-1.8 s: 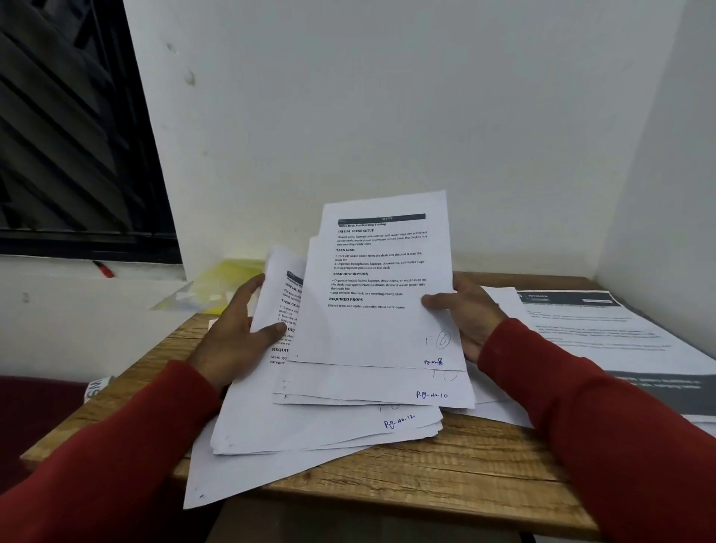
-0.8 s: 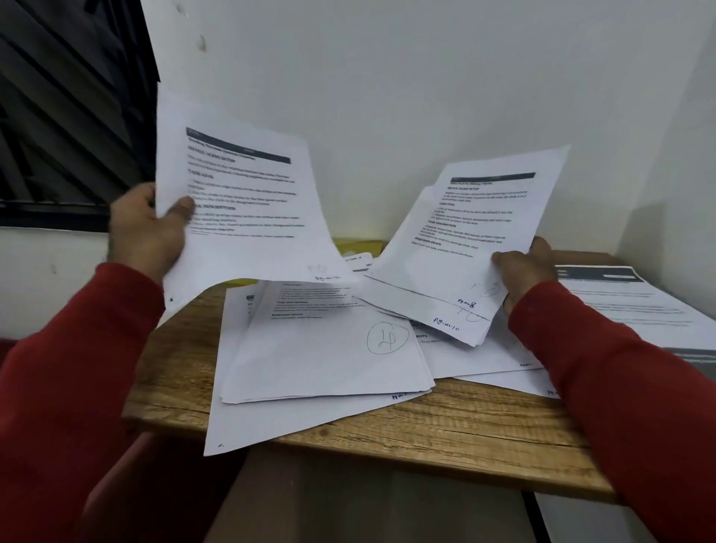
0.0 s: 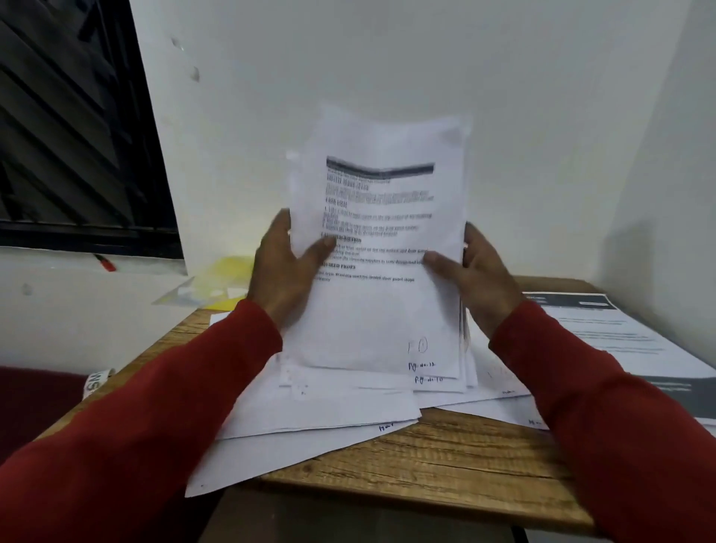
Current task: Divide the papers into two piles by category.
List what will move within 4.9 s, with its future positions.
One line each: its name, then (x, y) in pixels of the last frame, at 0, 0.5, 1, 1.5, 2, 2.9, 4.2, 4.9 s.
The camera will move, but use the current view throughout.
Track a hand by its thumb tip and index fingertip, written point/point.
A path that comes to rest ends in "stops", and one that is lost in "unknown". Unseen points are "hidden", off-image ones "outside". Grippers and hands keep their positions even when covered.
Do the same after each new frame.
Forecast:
bunch of printed sheets: (375, 257) (368, 232) (304, 279) (316, 284) (305, 273) (282, 266) (269, 288) (268, 278)
printed sheet marked page 12: (375, 246) (368, 232) (304, 279) (316, 284) (305, 273) (282, 266) (269, 288) (268, 278)
thick paper pile with circled mark: (319, 403) (319, 403) (319, 403) (258, 419) (246, 406) (238, 398) (224, 407) (229, 410)
left hand: (333, 231)/(316, 215) (320, 242)/(311, 226) (269, 281)/(269, 271) (284, 286)/(287, 280) (270, 288)/(278, 284) (245, 274)/(247, 264) (237, 290)/(236, 278) (240, 279)/(239, 264)
right hand: (426, 254)/(429, 228) (425, 234)/(416, 227) (389, 341)/(384, 343) (368, 364)/(333, 355) (345, 388)/(325, 372) (313, 404)/(301, 384) (376, 354)/(374, 353) (372, 419)/(353, 401)

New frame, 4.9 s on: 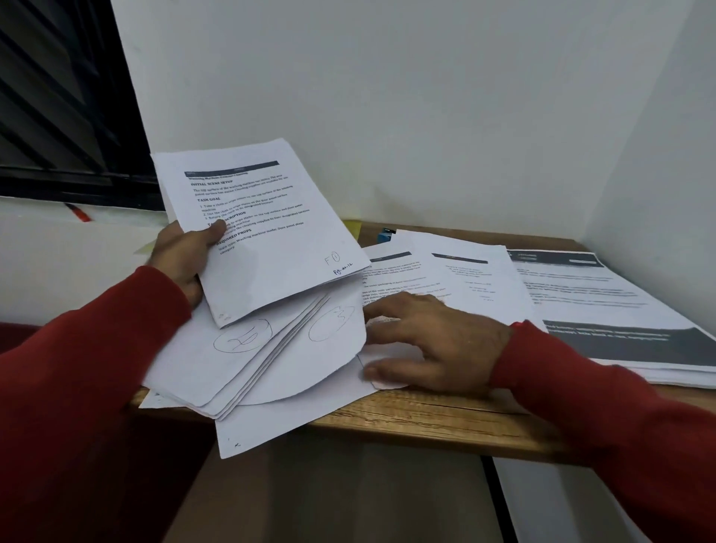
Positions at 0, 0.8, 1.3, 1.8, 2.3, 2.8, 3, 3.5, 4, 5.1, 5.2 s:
bunch of printed sheets: (257, 227) (285, 220) (291, 227) (305, 230) (299, 220) (302, 219) (301, 220) (295, 221) (281, 208) (318, 257) (316, 240)
printed sheet marked page 12: (257, 227) (285, 220) (291, 227) (305, 230) (299, 220) (302, 219) (301, 220) (295, 221) (281, 208) hidden hidden
thick paper pile with circled mark: (224, 353) (144, 316) (121, 297) stops
printed sheet marked page 1: (291, 412) (291, 412) (291, 412) (283, 404) (290, 415) (321, 403) (323, 433) (305, 455) (467, 273) hidden hidden
printed sheet marked F4: (408, 291) (408, 291) (408, 291) (408, 291) (395, 330) (398, 336) (408, 348) (357, 350) (480, 261) (311, 239) (310, 222)
left hand: (228, 227)/(226, 212) (253, 228)/(254, 221) (263, 233)/(264, 224) (271, 235)/(273, 224) (265, 226)/(267, 216) (267, 225)/(270, 215) (267, 224)/(271, 215) (266, 227)/(270, 216) (251, 218)/(243, 206) (295, 225)/(301, 217) (295, 222)/(304, 209)
right hand: (368, 364)/(349, 348) (306, 307)/(303, 318) (325, 304)/(344, 311) (373, 444)/(355, 392) (347, 445)/(348, 405) (407, 421)/(392, 380) (421, 513)/(409, 366) (364, 442)/(338, 379) (585, 254)/(570, 246) (368, 245)/(366, 214) (400, 213)/(407, 193)

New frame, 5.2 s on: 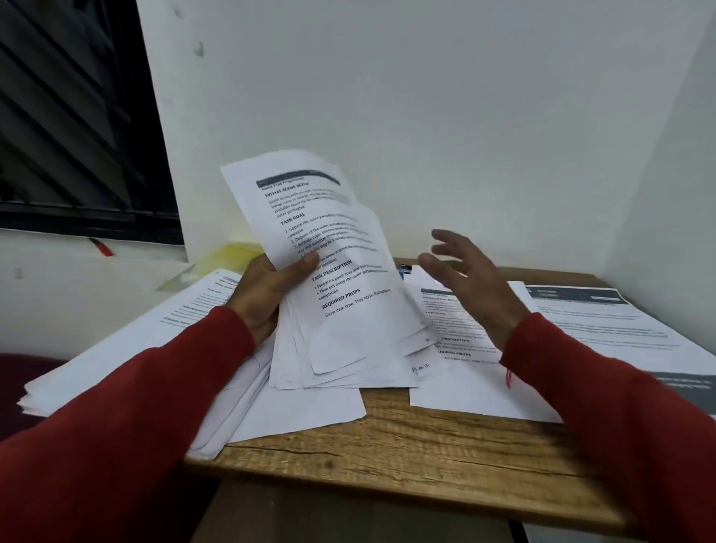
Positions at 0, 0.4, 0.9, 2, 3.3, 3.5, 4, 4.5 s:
bunch of printed sheets: (336, 280) (366, 296) (358, 266) (363, 281) (360, 265) (360, 283) (346, 287) (349, 287)
printed sheet marked page 12: hidden hidden hidden hidden (349, 262) (357, 277) (348, 282) (352, 284)
printed sheet marked F4: (330, 263) (362, 285) (361, 261) (365, 282) hidden hidden hidden hidden
printed sheet marked F3: (470, 347) (470, 347) (470, 347) (470, 347) (470, 347) (470, 347) (494, 350) (487, 345)
left hand: (315, 263)/(323, 249) (322, 285)/(325, 261) (322, 281)/(327, 261) (318, 281)/(326, 267) (305, 260)/(311, 236) (313, 263)/(298, 232) (310, 274)/(303, 253) (315, 272)/(311, 254)
right hand: (421, 255)/(426, 234) (427, 276)/(422, 271) (428, 267)/(429, 259) (427, 272)/(431, 265) (435, 263)/(435, 252) (424, 270)/(423, 259) (496, 321)/(520, 293) (484, 266)/(503, 266)

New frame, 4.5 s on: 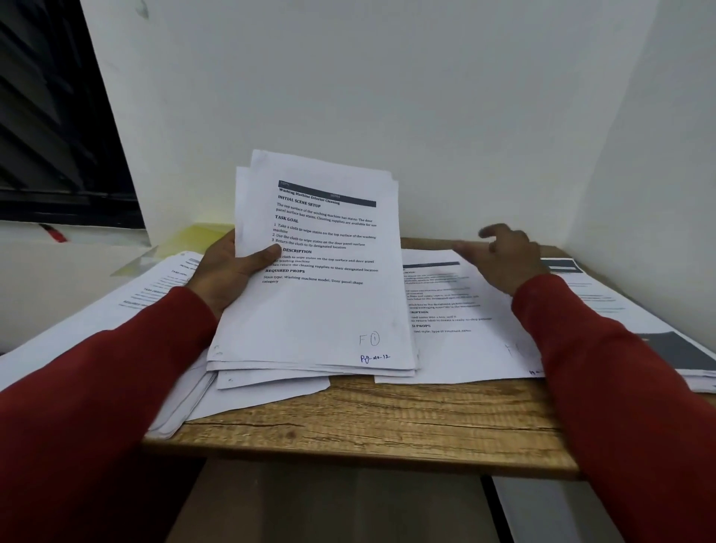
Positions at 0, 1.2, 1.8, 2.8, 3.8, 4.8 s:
bunch of printed sheets: (315, 263) (316, 278) (308, 269) (319, 292) (333, 291) (281, 290)
printed sheet marked page 12: (319, 260) (455, 319) (509, 214) (373, 262) (352, 275) (425, 299)
printed sheet marked F3: (453, 316) (467, 330) (430, 214) hidden hidden hidden
printed sheet marked F2: hidden (474, 339) (474, 339) (474, 339) (474, 339) (447, 386)
left hand: (279, 249)/(275, 230) (273, 253)/(280, 245) (260, 247)/(251, 228) (281, 236)/(296, 248) (285, 255)/(293, 250) (263, 262)/(269, 239)
right hand: (449, 238)/(469, 238) (453, 296)/(464, 284) (541, 216)/(563, 204) (420, 240)/(417, 229) (436, 222)/(433, 243) (441, 285)/(442, 256)

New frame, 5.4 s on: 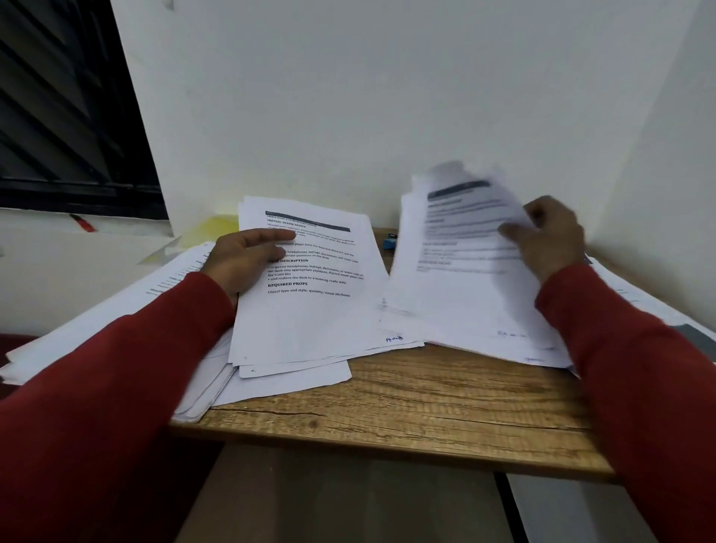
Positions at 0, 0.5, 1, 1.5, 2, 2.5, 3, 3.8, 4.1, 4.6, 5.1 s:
bunch of printed sheets: (313, 282) (323, 288) (321, 312) (354, 286) (358, 293) (375, 277) (372, 270) (374, 272) (370, 279) (336, 278) (372, 282)
printed sheet marked page 12: (470, 263) (536, 170) (389, 255) (388, 264) (400, 264) (397, 252) (395, 239) (389, 250) (390, 257) (524, 180) (413, 243)
printed sheet marked F2: (487, 330) (444, 214) (471, 381) (386, 390) (402, 376) (390, 383) (387, 388) (395, 391) (401, 392) (472, 258) (410, 381)
left hand: (285, 257)/(294, 239) (293, 262)/(305, 245) (308, 243)/(318, 256) (295, 221)/(309, 223) (311, 254)/(310, 212) (307, 239)/(300, 207) (302, 237)/(308, 238) (294, 219)/(316, 233) (300, 234)/(307, 225) (304, 242)/(307, 220) (311, 246)/(311, 218)
right hand: (510, 226)/(524, 220) (549, 194)/(564, 188) (430, 242)/(432, 225) (427, 257)/(421, 235) (440, 255)/(428, 241) (436, 243)/(432, 223) (432, 241)/(426, 217) (432, 245)/(428, 223) (433, 248)/(430, 229) (531, 212)/(532, 207) (447, 248)/(435, 231)

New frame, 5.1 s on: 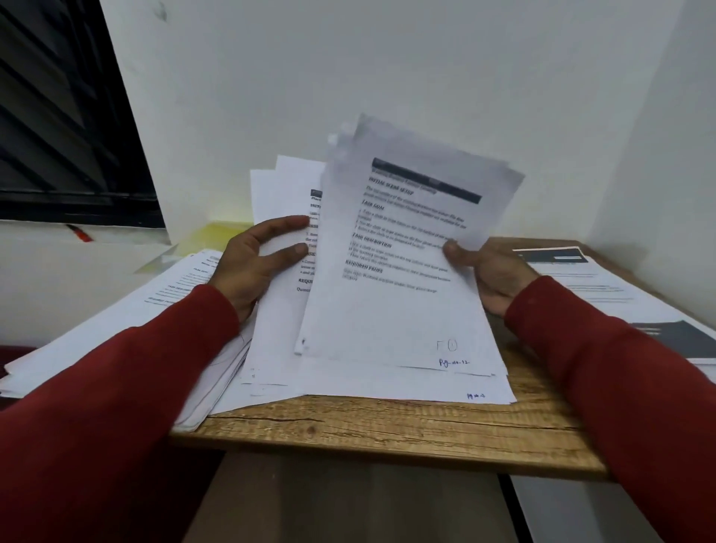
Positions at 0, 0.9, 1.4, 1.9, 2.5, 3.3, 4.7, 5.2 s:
bunch of printed sheets: (369, 286) (373, 272) (342, 276) (334, 311) (382, 273) (337, 265) (378, 305) (369, 308)
printed sheet marked page 12: (408, 246) (400, 252) (512, 187) (452, 218) (401, 243) (541, 171) (413, 245) (385, 270)
printed sheet marked F2: (408, 384) (401, 388) (443, 265) (417, 323) (403, 388) (466, 255) (410, 374) (401, 388)
left hand: (307, 251)/(306, 223) (297, 235)/(292, 218) (291, 240)/(289, 227) (293, 241)/(291, 229) (294, 237)/(306, 235) (295, 242)/(297, 219) (301, 254)/(311, 241) (303, 251)/(313, 253)
right hand: (442, 250)/(430, 234) (442, 242)/(439, 227) (534, 203)/(535, 215) (482, 226)/(476, 214) (438, 245)/(434, 227) (546, 194)/(543, 205) (450, 247)/(444, 236) (435, 259)/(427, 243)

